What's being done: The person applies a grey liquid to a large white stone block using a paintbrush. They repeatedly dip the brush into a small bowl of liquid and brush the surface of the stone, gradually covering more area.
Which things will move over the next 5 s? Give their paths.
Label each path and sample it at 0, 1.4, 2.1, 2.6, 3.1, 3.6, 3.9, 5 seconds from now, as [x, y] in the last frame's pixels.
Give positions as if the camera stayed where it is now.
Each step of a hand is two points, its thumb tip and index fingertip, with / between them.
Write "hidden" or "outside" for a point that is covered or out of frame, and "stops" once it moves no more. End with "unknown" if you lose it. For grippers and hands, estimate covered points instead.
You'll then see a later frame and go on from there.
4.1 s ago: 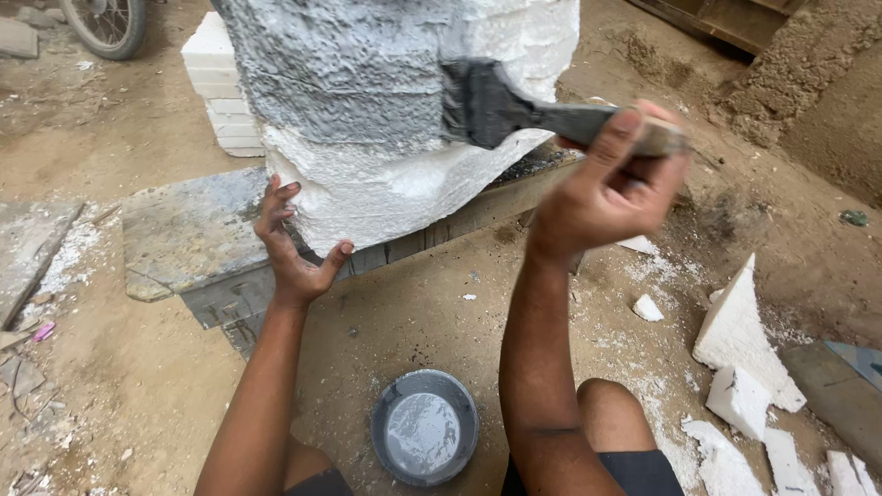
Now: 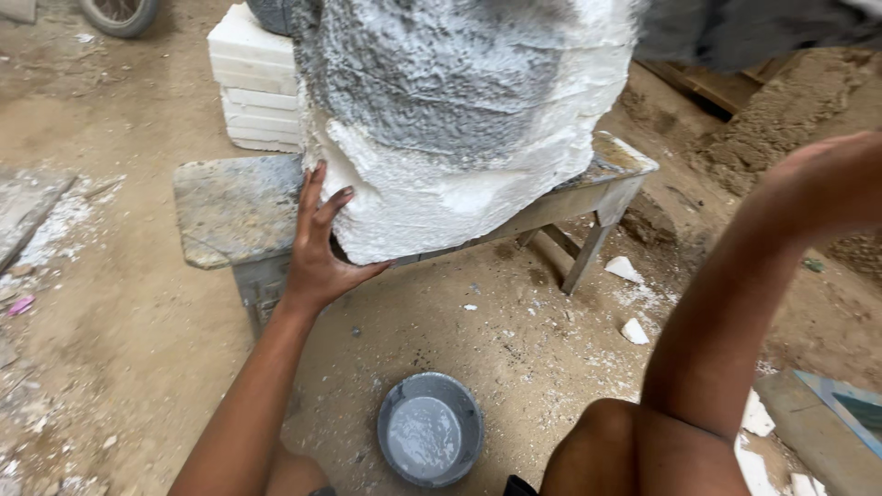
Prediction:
wide grey paintbrush: [786, 25] [607, 71] [640, 75] [639, 67] [715, 82] [776, 139] [764, 177] [445, 394]
right hand: [867, 64]/outside [633, 136]/[644, 125] [659, 142]/[678, 127] [646, 119]/[675, 103] [763, 151]/[794, 129] [862, 218]/[876, 212] [816, 248]/[833, 240] [429, 388]/[425, 383]

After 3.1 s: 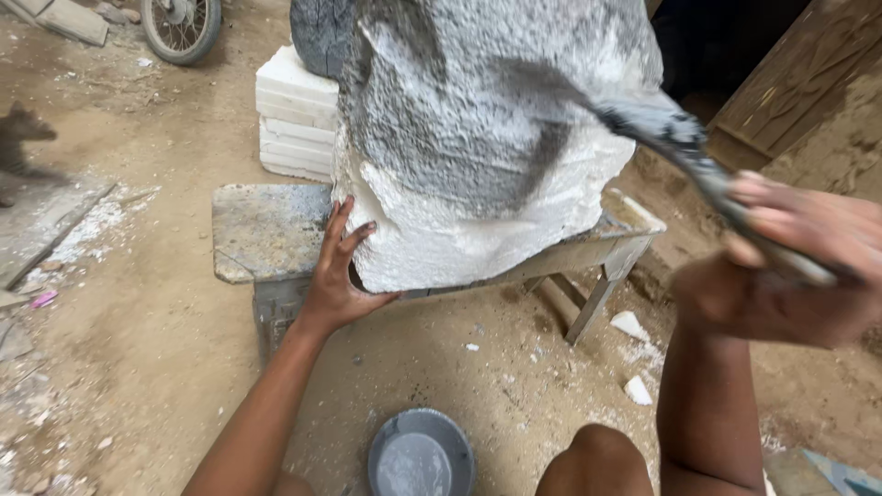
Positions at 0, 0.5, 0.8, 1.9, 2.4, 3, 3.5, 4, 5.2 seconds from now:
wide grey paintbrush: [696, 165] [760, 217] [753, 250] [437, 434] [427, 440] [454, 393] [453, 388] [458, 420] [754, 211]
left hand: [404, 296]/[375, 227] [411, 294]/[377, 226] [414, 297]/[367, 216] [402, 298]/[361, 230] [401, 298]/[360, 236] [399, 297]/[360, 232] [397, 297]/[358, 234] [413, 299]/[370, 228] [408, 298]/[373, 227]
right hand: [736, 229]/[765, 213] [839, 298]/[855, 293] [801, 322]/[819, 316] [421, 426]/[418, 420] [419, 438]/[413, 436] [451, 366]/[451, 365] [453, 356]/[448, 357] [470, 403]/[453, 412] [874, 244]/[867, 234]

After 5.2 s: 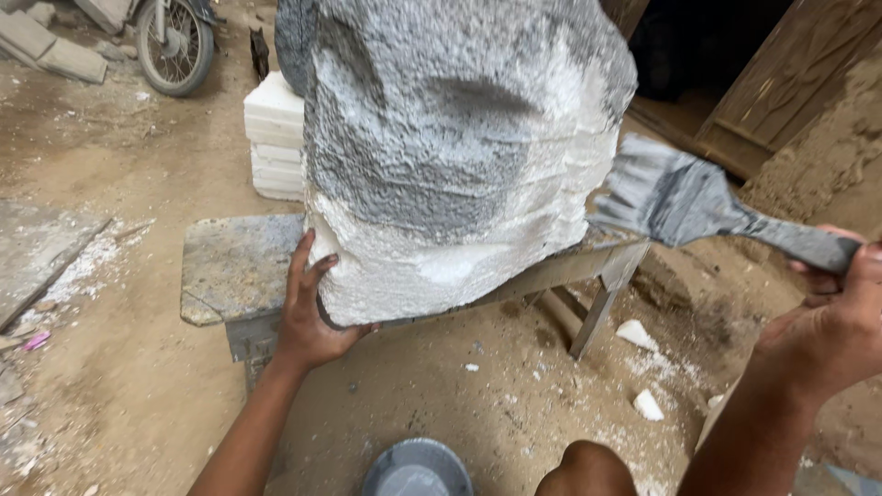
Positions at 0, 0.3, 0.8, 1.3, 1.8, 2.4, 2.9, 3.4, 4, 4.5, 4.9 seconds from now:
wide grey paintbrush: [737, 220] [745, 93] [718, 56] [721, 33] [701, 74] [736, 61] [718, 56] [672, 71] [731, 131] [585, 195] [557, 196]
right hand: [871, 253]/[862, 243] outside [878, 31]/[872, 25] [878, 11]/outside [857, 46]/[866, 30] [874, 38]/outside outside [860, 37]/[868, 12] outside [599, 287]/[601, 314] [553, 261]/[574, 258]

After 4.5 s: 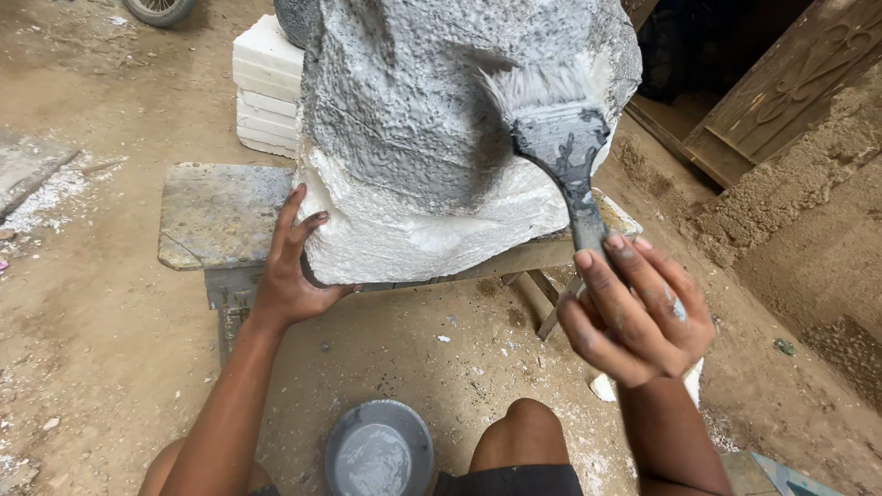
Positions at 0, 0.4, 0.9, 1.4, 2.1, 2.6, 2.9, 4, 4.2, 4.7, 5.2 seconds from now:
wide grey paintbrush: [573, 182] [547, 179] [527, 185] [524, 178] [654, 175] [690, 156] [709, 149] [598, 193] [584, 194] [568, 240] [586, 243]
right hand: [574, 270]/[572, 295] [535, 242]/[555, 241] [492, 243]/[497, 249] [500, 235]/[505, 233] [703, 291]/[729, 287] [766, 166]/[793, 156] [784, 160]/[806, 149] [648, 210]/[673, 221] [643, 213]/[661, 224] [633, 274]/[655, 279] [643, 271]/[677, 278]

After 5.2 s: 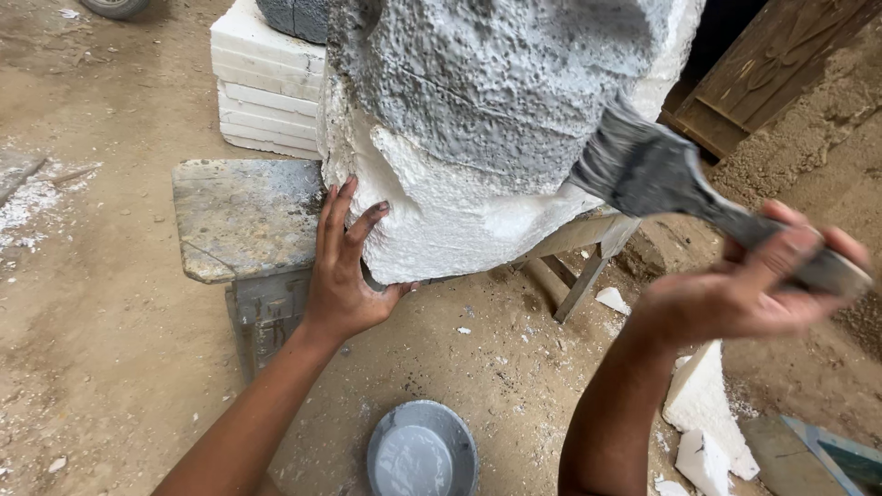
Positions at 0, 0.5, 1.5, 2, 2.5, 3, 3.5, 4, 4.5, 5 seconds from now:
wide grey paintbrush: [710, 207] [732, 198] [794, 39] [811, 54] [775, 107] [736, 137] [715, 149] [680, 217] [691, 210] [717, 237]
right hand: [801, 232]/[839, 236] [813, 215]/[844, 218] outside outside outside [741, 189]/[726, 189] [754, 212]/[754, 212] [785, 224]/[810, 222] [767, 236]/[786, 242] [789, 258]/[812, 263]

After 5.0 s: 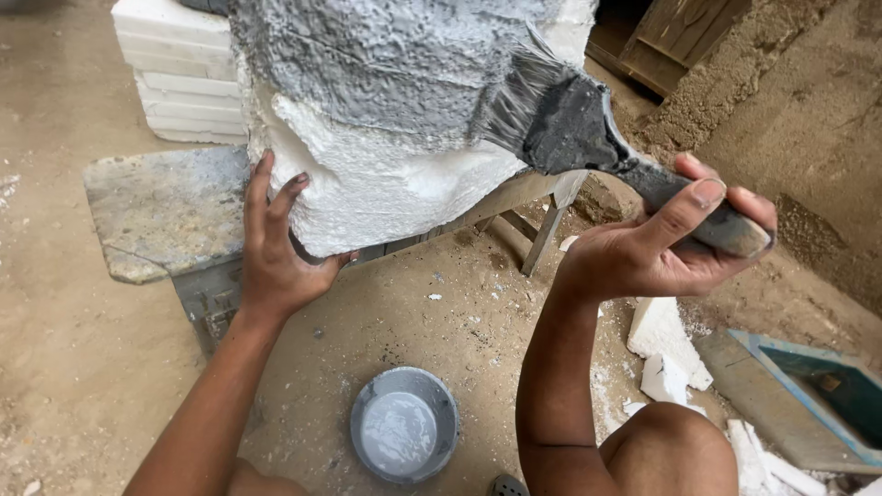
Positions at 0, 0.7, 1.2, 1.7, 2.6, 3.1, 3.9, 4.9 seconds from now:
wide grey paintbrush: [627, 165] [586, 165] [550, 179] [464, 219] [382, 218] [395, 239] [485, 200] [690, 59]
right hand: [688, 175]/[709, 178] [662, 186]/[694, 185] [629, 202]/[657, 200] [481, 285]/[496, 277] [397, 258]/[391, 270] [410, 237]/[400, 267] [528, 276]/[544, 261] [776, 85]/[794, 74]

